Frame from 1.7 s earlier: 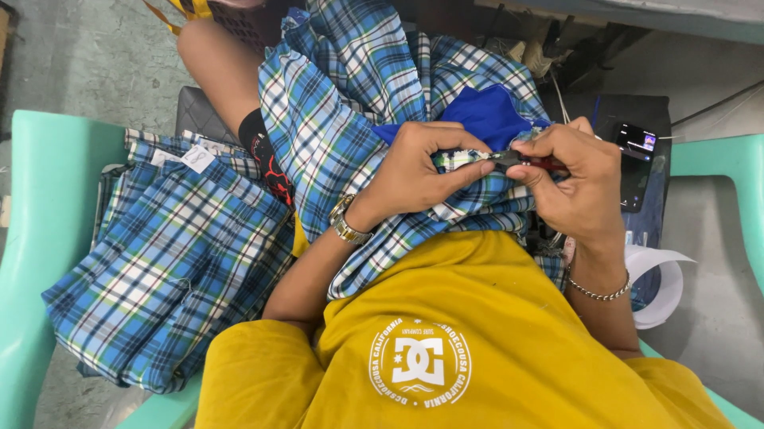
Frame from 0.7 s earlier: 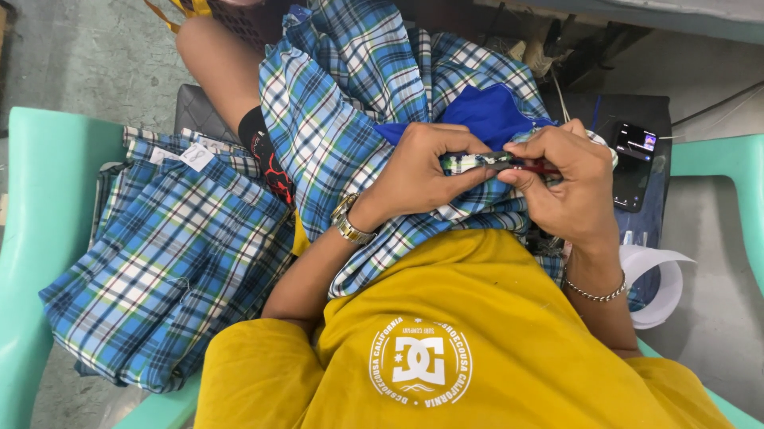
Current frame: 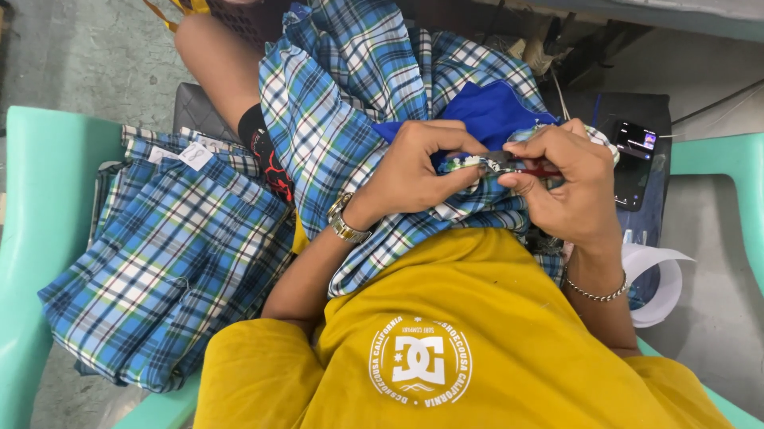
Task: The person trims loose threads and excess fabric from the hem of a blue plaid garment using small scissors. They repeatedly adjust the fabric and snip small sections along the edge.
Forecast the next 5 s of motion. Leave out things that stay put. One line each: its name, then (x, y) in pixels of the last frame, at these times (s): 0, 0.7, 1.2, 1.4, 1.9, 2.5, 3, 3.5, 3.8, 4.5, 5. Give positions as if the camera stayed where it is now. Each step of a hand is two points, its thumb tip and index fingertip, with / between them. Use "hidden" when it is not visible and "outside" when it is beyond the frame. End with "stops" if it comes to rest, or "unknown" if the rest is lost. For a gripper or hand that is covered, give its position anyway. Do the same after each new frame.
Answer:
blue plaid garment with blue lining: (400, 127) (393, 123) (391, 127) (395, 126) (392, 129) (389, 129) stops
small red-handled thread snips: (522, 166) (518, 166) (520, 162) (521, 163) (518, 161) (525, 164) (523, 165) (516, 172) (512, 177) (505, 177) (504, 179)
left hand: (485, 165)/(495, 163) (476, 166)/(485, 157) (474, 165)/(480, 145) (475, 164)/(477, 158) (478, 160)/(481, 152) (480, 168)/(480, 166) (479, 172)/(482, 167) (475, 182)/(478, 175) (475, 188)/(477, 181) (473, 190)/(475, 181) (470, 192)/(473, 180)
right hand: (490, 171)/(508, 152) (490, 170)/(506, 153) (499, 159)/(510, 150) (497, 165)/(511, 151) (492, 165)/(509, 151) (498, 162)/(510, 154) (495, 163)/(506, 154) (491, 177)/(505, 165) (488, 183)/(503, 170) (484, 189)/(498, 172) (487, 191)/(500, 174)

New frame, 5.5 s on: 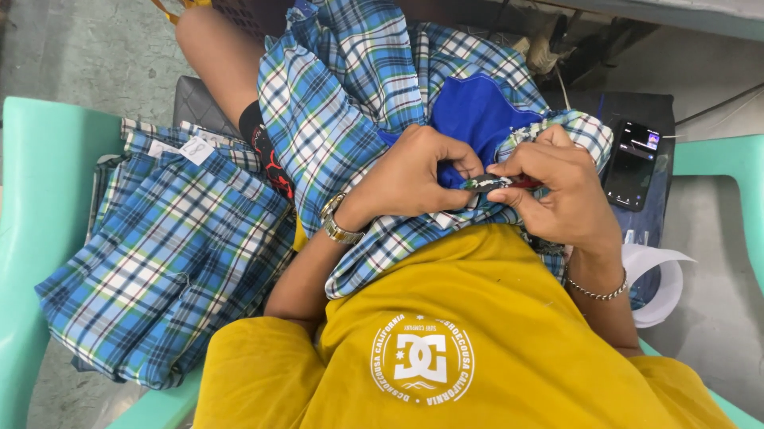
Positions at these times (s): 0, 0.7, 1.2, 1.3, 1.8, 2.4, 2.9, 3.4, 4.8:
blue plaid garment with blue lining: (400, 125) (397, 125) (397, 123) (395, 123) (390, 124) (389, 124) (403, 118) (415, 117) (389, 122)
small red-handled thread snips: (505, 182) (502, 183) (516, 170) (518, 169) (529, 156) (529, 164) (524, 162) (595, 97) (512, 131)
left hand: (470, 194)/(480, 178) (472, 198)/(478, 183) (463, 191)/(455, 164) (456, 183)/(457, 164) (459, 169)/(461, 163) (467, 174)/(475, 174) (470, 161)/(475, 113) (509, 304)/(531, 255) (451, 164)/(441, 156)
right hand: (482, 193)/(499, 180) (477, 195)/(489, 178) (491, 176)/(503, 166) (492, 174)/(505, 164) (501, 152)/(516, 147) (498, 172)/(510, 154) (484, 165)/(503, 156) (560, 97)/(567, 108) (481, 139)/(502, 141)

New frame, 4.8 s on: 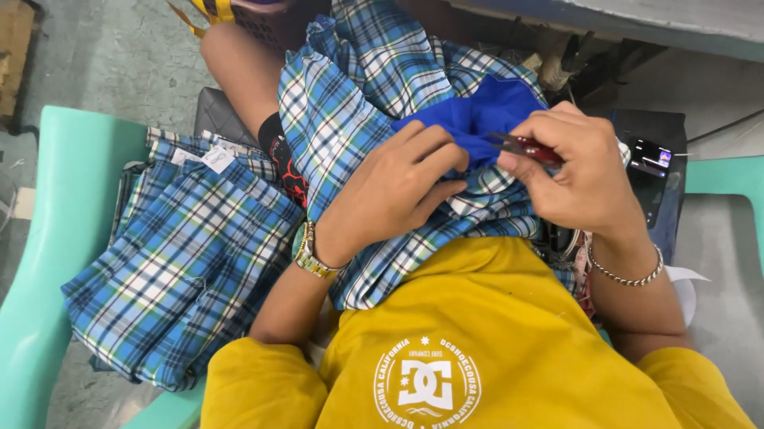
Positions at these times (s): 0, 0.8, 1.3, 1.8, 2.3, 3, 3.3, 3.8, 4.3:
blue plaid garment with blue lining: (415, 141) (425, 164) (436, 164) (439, 166) (440, 168) (437, 164) stops
small red-handled thread snips: (525, 148) (612, 119) (621, 115) (635, 160) (598, 163) (584, 161) (585, 160) (583, 162) (569, 171)
left hand: (466, 179)/(457, 171) (543, 153)/(555, 124) (531, 155)/(536, 148) (525, 164)/(530, 164) (523, 161)/(538, 157) (514, 159)/(538, 155) (524, 164)/(536, 157) (527, 163)/(535, 159) (519, 170)/(529, 176)
right hand: (496, 155)/(515, 157) (564, 122)/(578, 165) (568, 120)/(570, 144) (612, 175)/(618, 141) (576, 184)/(595, 146) (562, 175)/(577, 145) (564, 170)/(579, 151) (560, 167)/(574, 150) (552, 176)/(566, 164)

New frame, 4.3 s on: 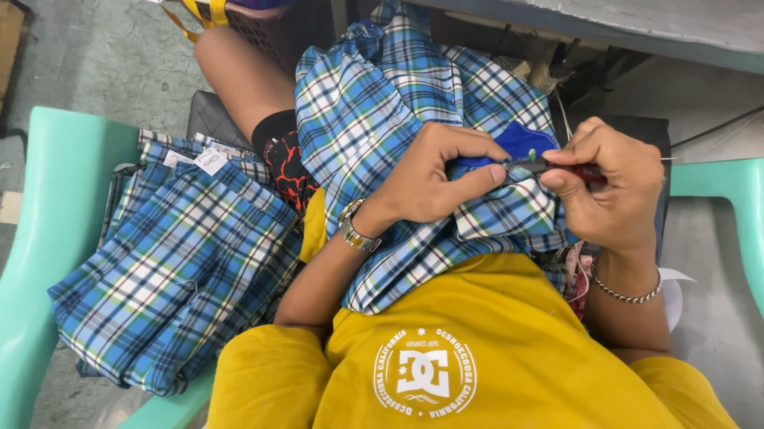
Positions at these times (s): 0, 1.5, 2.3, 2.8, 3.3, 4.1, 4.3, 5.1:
small red-handled thread snips: (557, 170) (559, 176) (556, 179) (553, 181) (547, 185) (538, 184) (538, 184) (610, 117)
left hand: (508, 168)/(518, 175) (511, 178)/(519, 175) (510, 185)/(517, 181) (510, 188)/(516, 189) (504, 197)/(513, 191) (498, 198)/(488, 205) (500, 196)/(488, 205) (462, 178)/(476, 156)
right hand: (540, 175)/(554, 163) (537, 187)/(545, 167) (532, 186)/(545, 171) (528, 188)/(541, 174) (524, 189)/(537, 175) (516, 195)/(533, 179) (521, 190)/(535, 181) (583, 107)/(626, 100)

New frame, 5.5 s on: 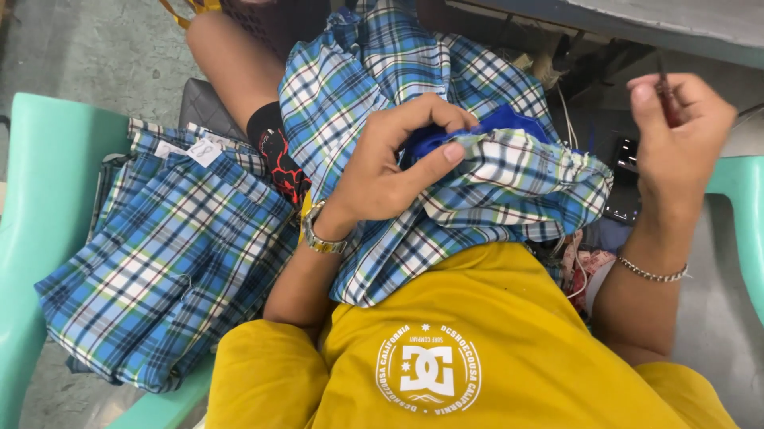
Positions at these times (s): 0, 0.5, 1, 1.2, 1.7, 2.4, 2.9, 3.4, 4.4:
small red-handled thread snips: (668, 98) (571, 151) (654, 121) (606, 144) (619, 160) (614, 144) (597, 162) (609, 135) (635, 184)
left hand: (461, 145)/(458, 146) (488, 154)/(498, 152) (464, 138)/(469, 135) (442, 139)/(452, 138) (459, 153)/(458, 151) (446, 164)/(454, 160) (436, 161)/(442, 155) (417, 151)/(426, 150) (548, 134)/(578, 138)
right hand: (639, 83)/(632, 85) (520, 138)/(531, 132) (631, 121)/(607, 113) (585, 170)/(558, 139) (579, 147)/(574, 141) (562, 135)/(565, 142) (539, 205)/(557, 152) (580, 122)/(568, 127) (585, 161)/(593, 183)

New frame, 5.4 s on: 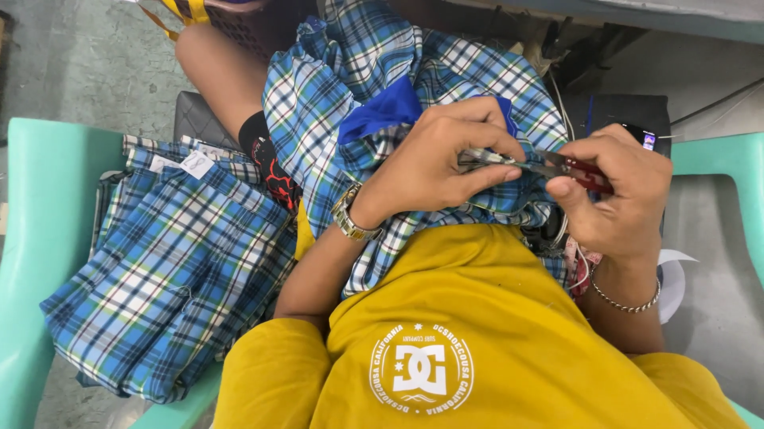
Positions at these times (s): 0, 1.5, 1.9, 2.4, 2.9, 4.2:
small red-handled thread snips: (567, 168) (543, 170) (541, 170) (537, 169) (534, 172) (543, 176)
left hand: (523, 170)/(523, 161) (513, 178)/(512, 165) stops
right hand: (550, 186)/(560, 161) (518, 181)/(529, 166) (516, 182)/(529, 168) (512, 185)/(531, 169) (510, 185)/(525, 170) (519, 190)/(533, 174)

